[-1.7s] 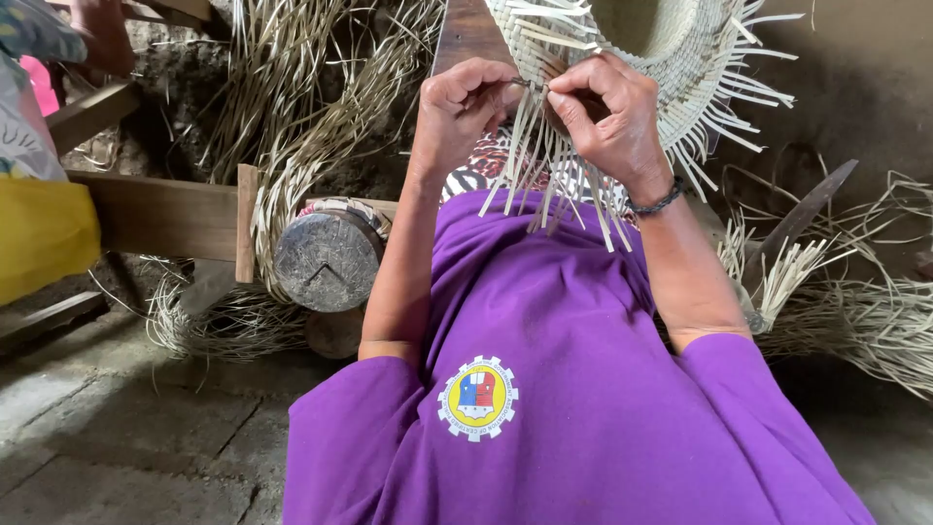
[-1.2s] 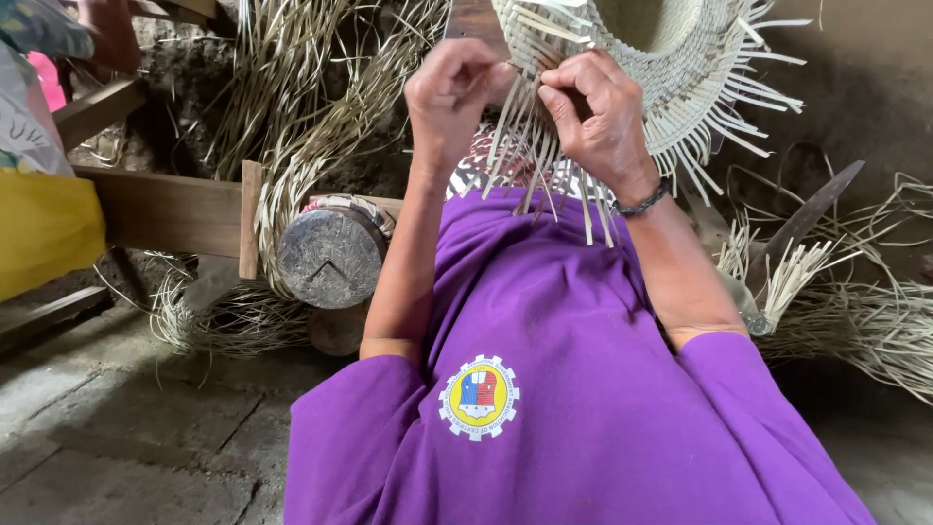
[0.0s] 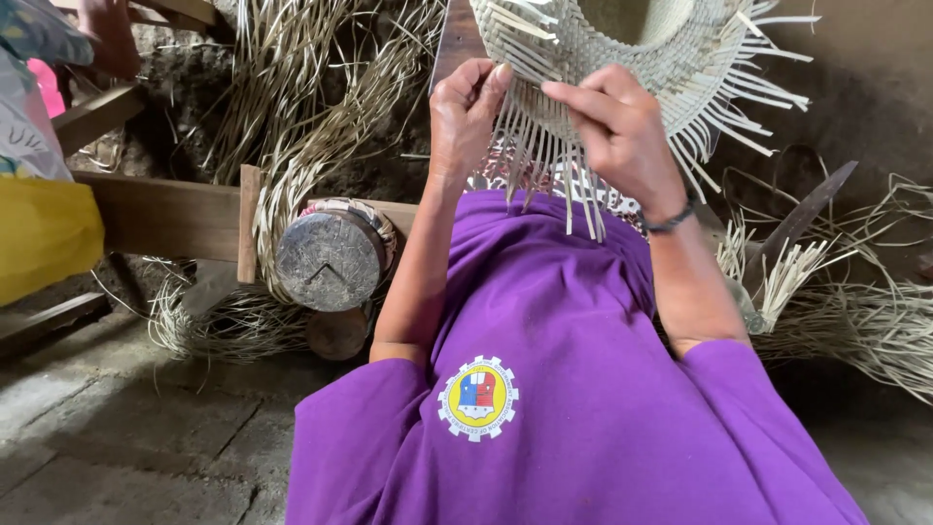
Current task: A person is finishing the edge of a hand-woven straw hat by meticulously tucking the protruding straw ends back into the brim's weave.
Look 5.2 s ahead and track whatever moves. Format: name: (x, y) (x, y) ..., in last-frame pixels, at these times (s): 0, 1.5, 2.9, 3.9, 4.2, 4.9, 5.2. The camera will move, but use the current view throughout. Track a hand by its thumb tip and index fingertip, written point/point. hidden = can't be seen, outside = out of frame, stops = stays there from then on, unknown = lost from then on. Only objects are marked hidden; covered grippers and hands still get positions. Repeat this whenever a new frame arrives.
woven straw hat: (620, 58) (620, 64) (619, 64) (611, 64) (608, 64) stops
left hand: (506, 69)/(511, 84) (530, 115)/(522, 110) (514, 103)/(517, 84) (511, 85)/(513, 79) (507, 84)/(505, 81) (498, 82)/(501, 64) (498, 78)/(498, 63)
right hand: (574, 105)/(546, 87) (565, 100)/(540, 95) (546, 97)/(549, 97) (523, 94)/(523, 88) (570, 118)/(529, 88) (555, 107)/(530, 86) (553, 107)/(524, 90)

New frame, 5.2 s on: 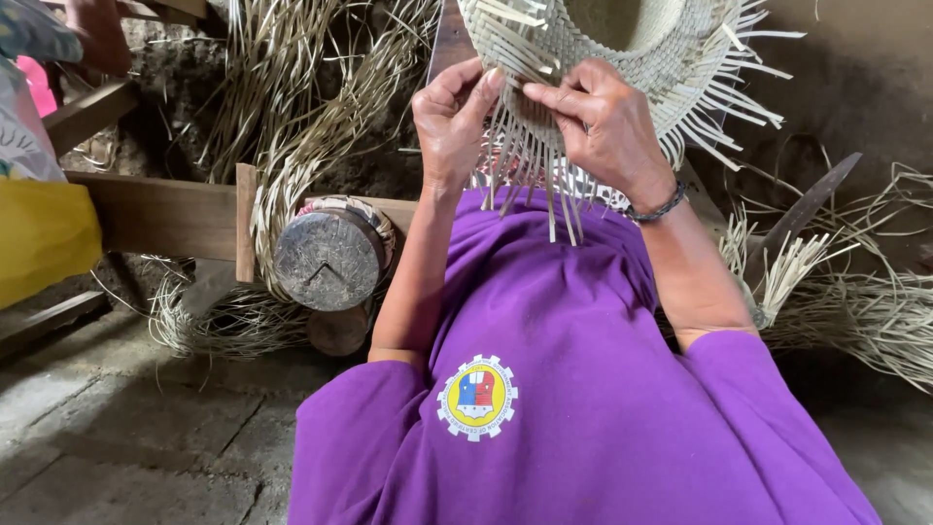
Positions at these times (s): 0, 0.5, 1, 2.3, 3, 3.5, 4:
left hand: (498, 76)/(499, 59) (506, 78)/(503, 63) (521, 100)/(512, 59) (520, 99)/(519, 85) (501, 90)/(511, 77) (495, 78)/(486, 69) (508, 74)/(506, 65)
right hand: (555, 104)/(525, 87) (553, 102)/(530, 88) (564, 101)/(536, 90) (547, 89)/(543, 88) (551, 88)/(549, 88) (534, 88)/(535, 85) (522, 83)/(520, 82)

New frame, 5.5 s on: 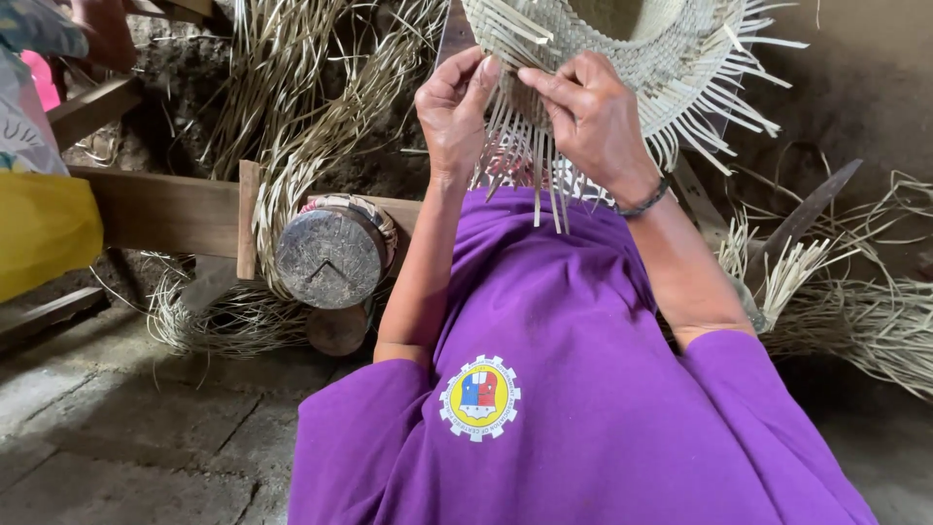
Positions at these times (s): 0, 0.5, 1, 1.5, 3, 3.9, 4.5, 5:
left hand: (494, 65)/(489, 48) (493, 64)/(485, 40) (505, 87)/(497, 82) (509, 101)/(495, 78) (483, 90)/(487, 83) (490, 92)/(490, 85) (496, 94)/(491, 84) (471, 68)/(453, 70)
right hand: (545, 91)/(522, 71) (542, 86)/(516, 69) (533, 92)/(514, 79) (545, 94)/(522, 83) (529, 87)/(530, 86) (529, 90)/(533, 88) (528, 98)/(531, 92) (510, 87)/(514, 82)

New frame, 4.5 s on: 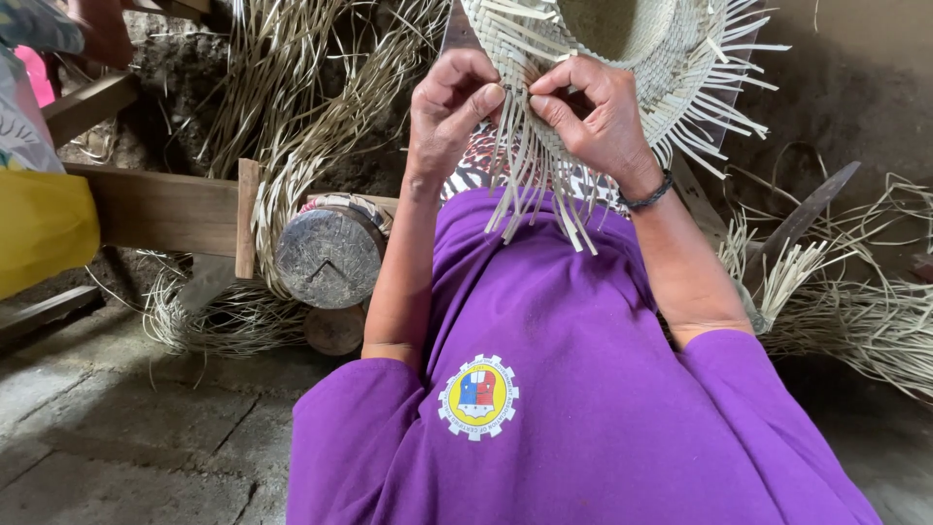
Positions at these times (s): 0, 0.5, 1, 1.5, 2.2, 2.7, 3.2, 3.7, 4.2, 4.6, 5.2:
woven straw hat: (606, 63) (601, 58) (595, 55) (602, 50) (593, 49) (591, 53) stops
left hand: (501, 93)/(496, 83) (476, 66)/(457, 68) (489, 74)/(489, 68) (493, 72)/(486, 59) (486, 71)/(483, 53) (489, 75)/(483, 61) (499, 97)/(490, 66) (508, 100)/(502, 69) (513, 106)/(495, 85) (516, 112)/(498, 103) (495, 102)/(499, 95)
right hand: (532, 97)/(535, 91) (514, 86)/(518, 82) (510, 86)/(501, 79) (605, 113)/(569, 91) (534, 91)/(510, 76) (541, 95)/(515, 80) (534, 95)/(521, 82) (551, 101)/(520, 85) (534, 102)/(526, 92) stops

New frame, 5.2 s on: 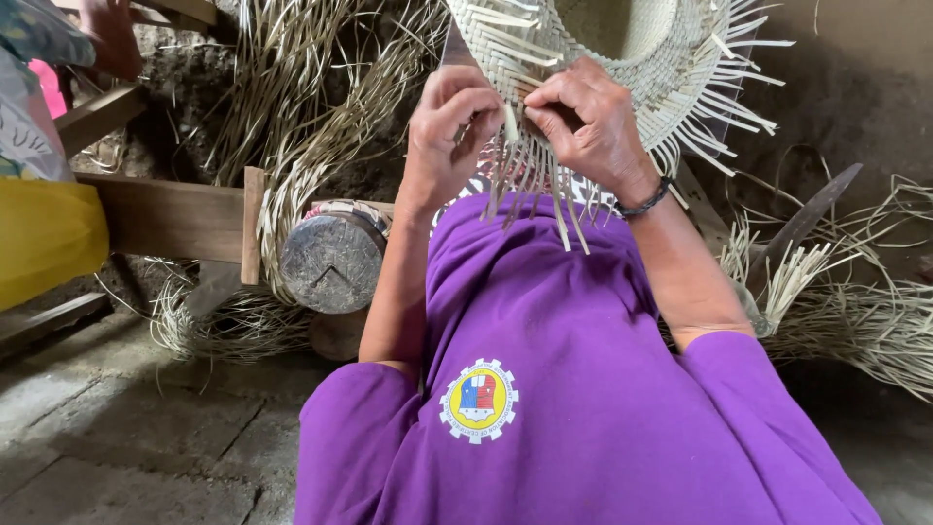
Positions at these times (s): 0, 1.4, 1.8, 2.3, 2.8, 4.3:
woven straw hat: (595, 67) (592, 69) (580, 68) (580, 65) (579, 68) (568, 75)
left hand: (496, 112)/(501, 105) (474, 97)/(479, 108) (479, 98)/(477, 91) (474, 88)/(482, 87) (483, 89)/(479, 120) (500, 134)/(496, 122)
right hand: (530, 107)/(531, 105) (507, 107)/(511, 101) (500, 105)/(491, 90) (599, 127)/(577, 114) (535, 114)/(515, 98) (540, 117)/(523, 112)

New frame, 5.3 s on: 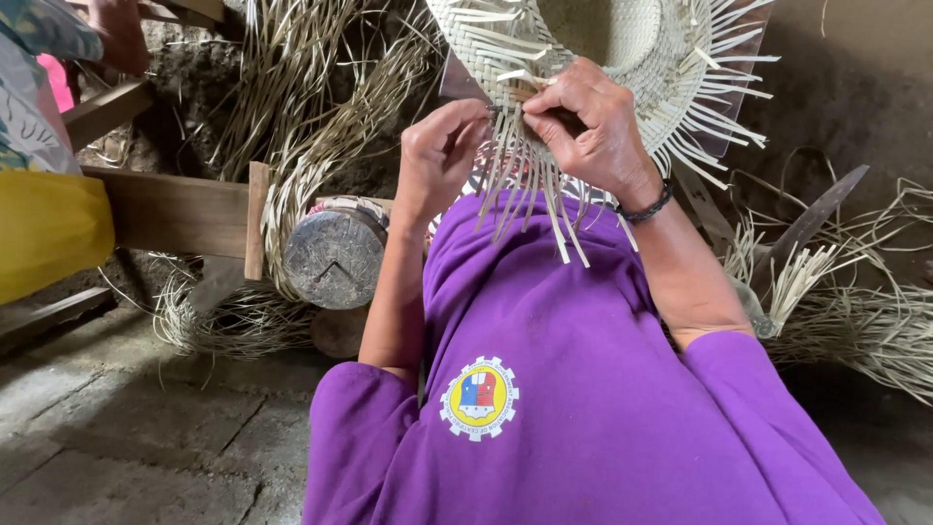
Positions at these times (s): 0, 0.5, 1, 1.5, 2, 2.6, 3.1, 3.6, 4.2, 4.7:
left hand: (481, 124)/(489, 112) (490, 120)/(490, 94) (478, 106)/(492, 112) (482, 101)/(478, 93) (479, 97)/(483, 94) (483, 107)/(474, 92) (491, 125)/(484, 110) (492, 128)/(490, 111) (487, 118)/(475, 91) (476, 155)/(484, 153)
right hand: (525, 110)/(531, 111) (522, 112)/(526, 109) (502, 104)/(509, 98) (562, 123)/(527, 106) (545, 120)/(522, 108) (551, 121)/(508, 109) (538, 120)/(509, 111) (529, 119)/(514, 112) (520, 113)/(519, 113) (519, 105)/(524, 108)

